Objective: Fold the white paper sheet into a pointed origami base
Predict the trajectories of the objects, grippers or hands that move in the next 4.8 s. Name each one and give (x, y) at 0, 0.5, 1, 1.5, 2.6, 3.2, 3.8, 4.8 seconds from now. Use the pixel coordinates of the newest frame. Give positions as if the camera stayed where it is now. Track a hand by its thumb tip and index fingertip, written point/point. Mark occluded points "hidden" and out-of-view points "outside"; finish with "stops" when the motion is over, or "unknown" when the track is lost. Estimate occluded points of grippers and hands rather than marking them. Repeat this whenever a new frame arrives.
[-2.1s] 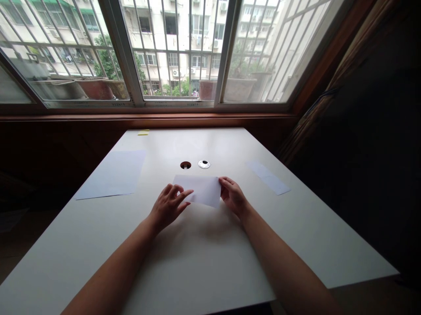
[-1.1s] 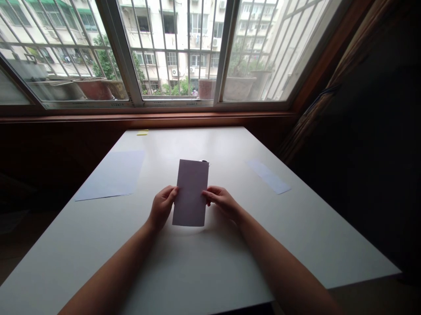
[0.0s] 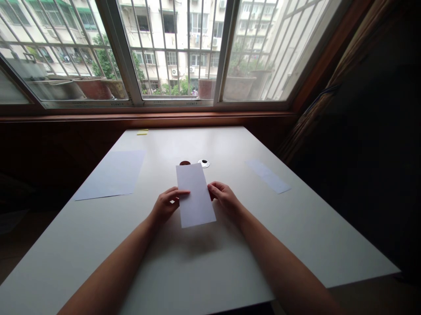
white paper sheet: (195, 195) (196, 198) (196, 203) (196, 201) (191, 198) (196, 205) (194, 203) (202, 209)
left hand: (179, 200)/(189, 192) (184, 202)/(191, 196) (189, 208)/(193, 198) (187, 205)/(191, 195) (188, 199)/(184, 182) (190, 202)/(192, 190) (188, 196)/(187, 198) (190, 197)/(190, 192)
right hand: (210, 186)/(208, 191) (205, 199)/(200, 194) (203, 205)/(197, 197) (202, 208)/(196, 198) (199, 201)/(197, 203) (199, 197)/(200, 200) (202, 196)/(202, 183) (203, 197)/(204, 185)

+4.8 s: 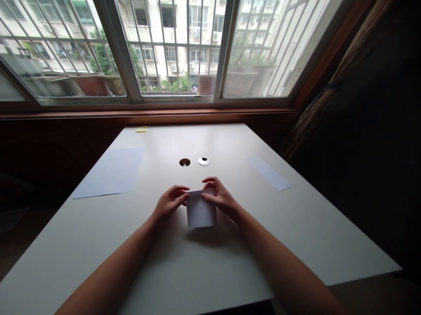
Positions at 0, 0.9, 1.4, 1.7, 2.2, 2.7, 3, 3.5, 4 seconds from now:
white paper sheet: (201, 208) (202, 209) (205, 215) (205, 217) (205, 216) (205, 212) (205, 210) (201, 196) (200, 196)
left hand: (189, 196)/(189, 191) (187, 195)/(188, 193) (189, 200)/(189, 197) (190, 202)/(191, 198) (191, 201)/(191, 199) (191, 197)/(191, 201) (193, 200)/(191, 203) (187, 193)/(186, 197) (187, 194)/(187, 197)
right hand: (203, 196)/(204, 183) (204, 193)/(204, 183) (202, 195)/(202, 195) (200, 196)/(200, 197) (200, 197)/(200, 195) (201, 193)/(201, 192) (201, 192)/(201, 189) (202, 193)/(204, 185) (203, 193)/(205, 185)

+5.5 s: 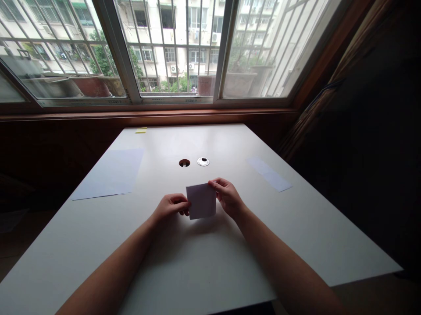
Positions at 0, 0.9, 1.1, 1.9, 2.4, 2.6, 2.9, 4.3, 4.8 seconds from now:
left hand: (191, 204)/(189, 207) (190, 203)/(189, 206) (190, 204)/(188, 206) (185, 194)/(185, 191) (184, 195)/(184, 188) (183, 194)/(183, 188) (183, 195)/(183, 192) (184, 197)/(186, 194) (185, 199)/(185, 191)

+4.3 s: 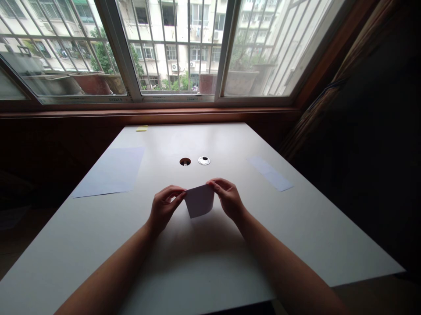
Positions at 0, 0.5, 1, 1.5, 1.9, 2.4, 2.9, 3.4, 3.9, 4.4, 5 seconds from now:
right hand: (211, 184)/(209, 185) (211, 184)/(209, 184) (211, 183)/(209, 186) (210, 183)/(207, 184) (211, 184)/(210, 186) (205, 192)/(203, 190) (207, 191)/(204, 191) (205, 192)/(201, 191) (207, 191)/(204, 192) stops

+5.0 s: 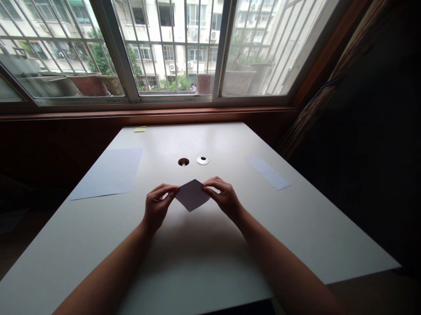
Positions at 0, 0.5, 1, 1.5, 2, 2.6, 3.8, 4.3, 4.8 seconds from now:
white paper sheet: (192, 195) (192, 193) (194, 195) (197, 192) (197, 187) (195, 185) (191, 201) stops
left hand: (178, 192)/(180, 190) (177, 191)/(179, 189) (179, 190)/(180, 188) (178, 188)/(179, 186) (190, 197)/(190, 199) (192, 201)/(194, 201) (182, 190)/(185, 193) stops
right hand: (205, 189)/(202, 189) (205, 189)/(203, 190) (206, 187)/(204, 191) (208, 185)/(207, 189) (209, 182)/(209, 187) (209, 181)/(208, 186) (202, 190)/(203, 195) stops

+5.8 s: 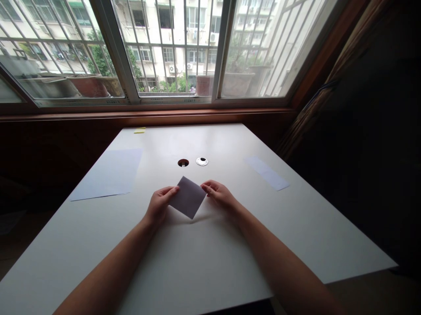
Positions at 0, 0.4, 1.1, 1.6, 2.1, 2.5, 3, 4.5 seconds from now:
white paper sheet: (187, 197) (195, 195) (196, 193) (197, 192) (197, 190) (190, 182) (191, 180) (187, 180)
left hand: (178, 188)/(182, 190) (182, 190)/(184, 193) (179, 189)/(180, 193) (180, 190)/(182, 189) (181, 193)/(184, 190) (174, 185)/(174, 188) (184, 192)/(183, 199) (191, 201)/(188, 204)
right hand: (203, 187)/(201, 189) (205, 185)/(207, 191) (208, 182)/(210, 188) (209, 182)/(208, 182) (209, 181)/(208, 182) (207, 188)/(204, 187) (202, 188)/(201, 193) (199, 190)/(201, 192)

